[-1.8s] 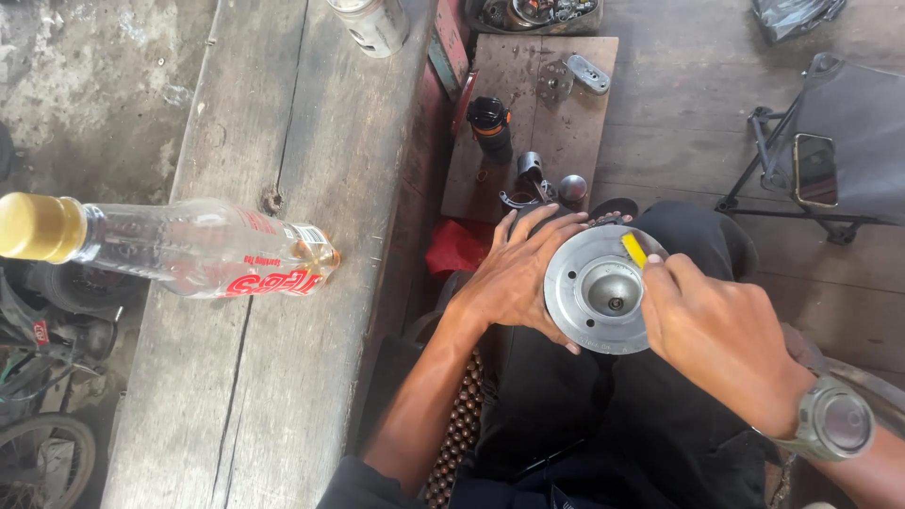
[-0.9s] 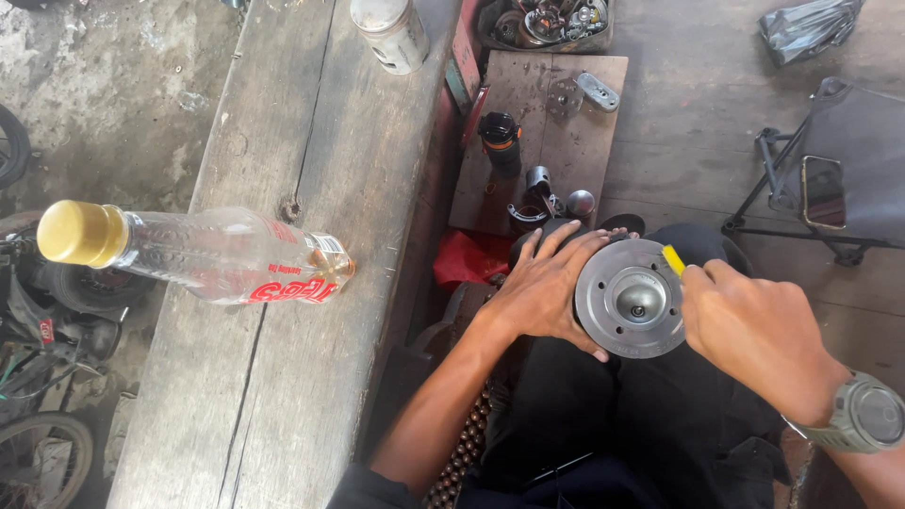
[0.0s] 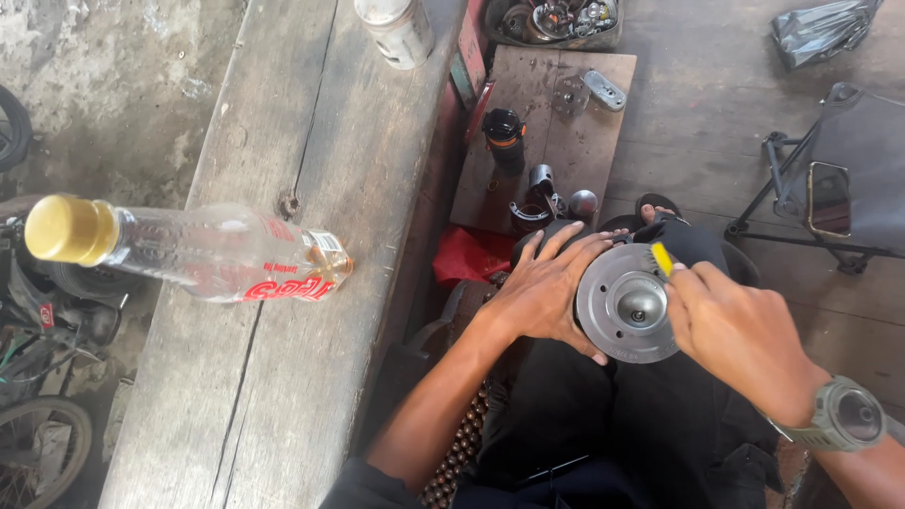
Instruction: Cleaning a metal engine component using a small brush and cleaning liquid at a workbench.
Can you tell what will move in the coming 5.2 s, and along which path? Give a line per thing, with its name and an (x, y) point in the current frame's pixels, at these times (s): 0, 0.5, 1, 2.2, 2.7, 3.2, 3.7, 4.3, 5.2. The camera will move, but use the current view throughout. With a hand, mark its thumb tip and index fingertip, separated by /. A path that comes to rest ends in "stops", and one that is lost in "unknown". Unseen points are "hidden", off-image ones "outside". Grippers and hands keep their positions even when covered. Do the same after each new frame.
round metal cylinder head: (636, 304) (629, 302) (629, 298) (621, 299) (614, 298) (614, 295) (617, 297) (617, 303) (610, 299)
small yellow brush: (665, 262) (654, 264) (663, 272) (659, 268) (660, 277) (664, 272) (668, 273) (681, 287) (667, 278)
left hand: (602, 369)/(611, 241) (595, 367)/(605, 238) (597, 363)/(597, 238) (580, 362)/(601, 242) (574, 360)/(595, 240) (574, 357)/(592, 237) (577, 357)/(593, 237) (576, 362)/(598, 242) (570, 357)/(591, 246)
right hand: (676, 289)/(682, 283) (681, 295)/(675, 281) (687, 301)/(674, 280) (691, 293)/(685, 294) (692, 301)/(687, 305) (696, 295)/(691, 297) (703, 298)/(696, 301) (715, 308)/(712, 314) (703, 301)/(695, 306)

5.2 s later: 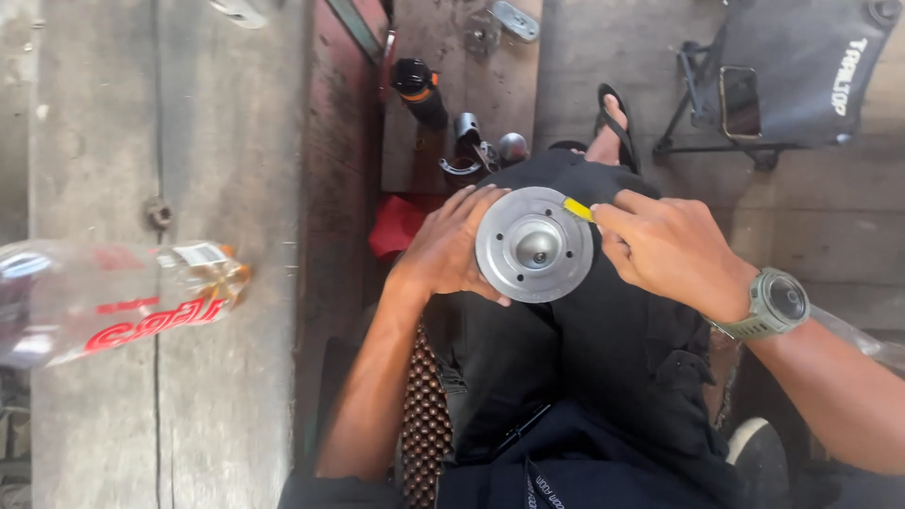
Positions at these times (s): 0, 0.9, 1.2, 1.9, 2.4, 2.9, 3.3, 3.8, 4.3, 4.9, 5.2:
small yellow brush: (584, 212) (583, 245) (580, 240) (570, 228) (574, 221) (573, 217) (568, 225) (563, 223) (568, 212) (563, 215) (560, 220)
right hand: (620, 228)/(614, 234) (613, 251)/(604, 257) (612, 248)/(607, 256) (599, 232)/(613, 256) (600, 228)/(602, 239) (605, 222)/(614, 239) (596, 232)/(596, 238) (588, 232)/(587, 235) (590, 222)/(596, 228) (589, 225)/(593, 231) (579, 234)/(584, 234)

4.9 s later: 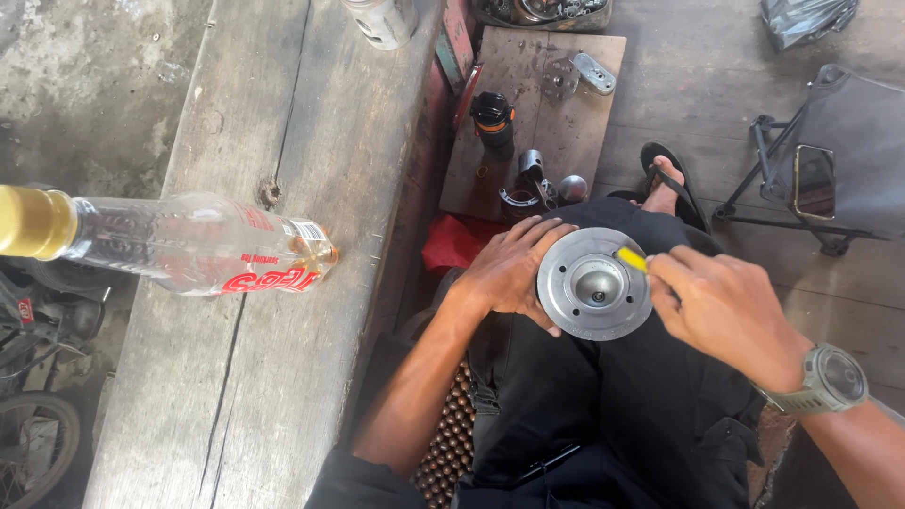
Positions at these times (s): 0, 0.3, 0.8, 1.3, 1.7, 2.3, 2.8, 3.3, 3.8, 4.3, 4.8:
small yellow brush: (636, 262) (632, 266) (641, 253) (641, 250) (636, 251) (637, 251) (634, 251) (628, 257) (643, 243) (623, 260) (641, 244)
right hand: (661, 276)/(664, 283) (650, 283)/(654, 284) (659, 267)/(658, 269) (664, 264)/(661, 265) (659, 268)/(655, 269) (659, 266)/(655, 267) (659, 268)/(652, 267) (653, 276)/(648, 276) (669, 256)/(666, 264) (646, 277)/(643, 274) (663, 259)/(662, 263)

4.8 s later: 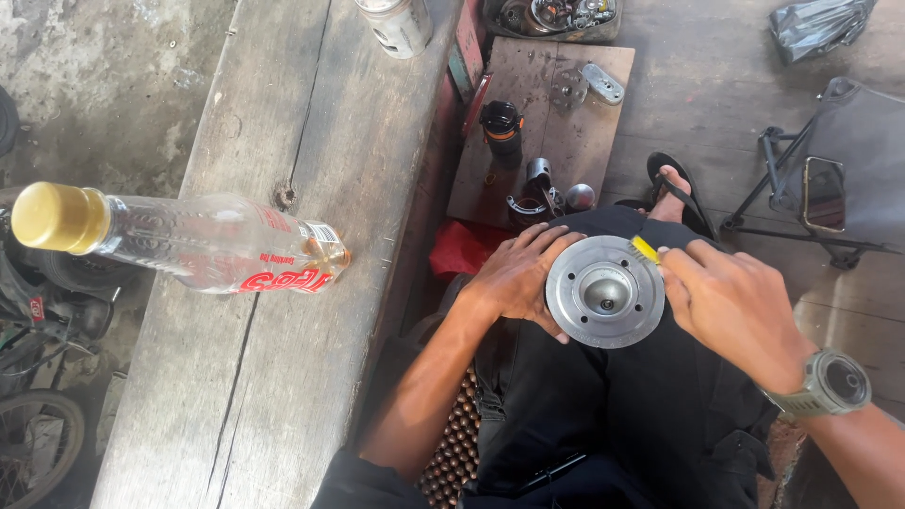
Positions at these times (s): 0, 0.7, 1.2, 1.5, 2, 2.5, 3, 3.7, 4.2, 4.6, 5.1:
small yellow brush: (651, 253) (652, 252) (632, 265) (636, 260) (647, 251) (636, 261) (642, 254) (645, 250) (625, 260) (615, 265) (624, 256)
right hand: (673, 268)/(672, 272) (672, 269)/(671, 270) (650, 282)/(649, 277) (656, 275)/(652, 271) (672, 268)/(664, 254) (654, 275)/(655, 272) (664, 264)/(660, 258) (671, 260)/(664, 263) (649, 282)/(655, 288) (645, 284)/(641, 291) (652, 277)/(647, 275)

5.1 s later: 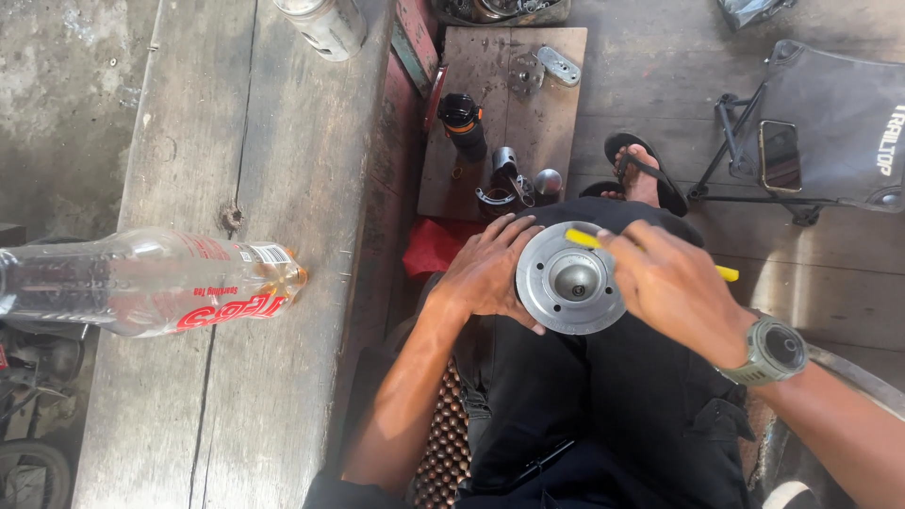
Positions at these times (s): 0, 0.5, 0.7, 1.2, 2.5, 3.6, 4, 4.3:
small yellow brush: (590, 242) (600, 233) (576, 255) (602, 230) (588, 237) (591, 236) (581, 245) (571, 254)
right hand: (618, 260)/(613, 259) (637, 256)/(619, 227) (612, 269)/(587, 250) (643, 248)/(614, 225) (637, 261)/(608, 237) (636, 256)/(612, 232) (630, 265)/(605, 246) (616, 270)/(603, 264)

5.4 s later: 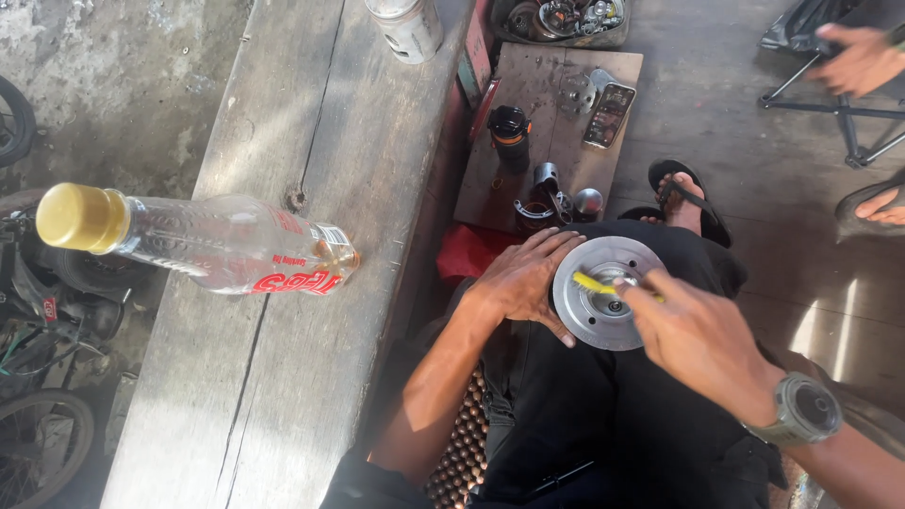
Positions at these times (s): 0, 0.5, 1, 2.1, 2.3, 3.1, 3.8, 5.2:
small yellow brush: (600, 286) (606, 279) (632, 259) (606, 279) (622, 263) (614, 267) (626, 258) (599, 289)
right hand: (650, 309)/(626, 291) (652, 298)/(633, 290) (674, 282)/(658, 271) (649, 305)/(633, 299) (659, 295)/(651, 290) (651, 298)/(637, 295) (680, 287)/(652, 252) (646, 310)/(616, 288)

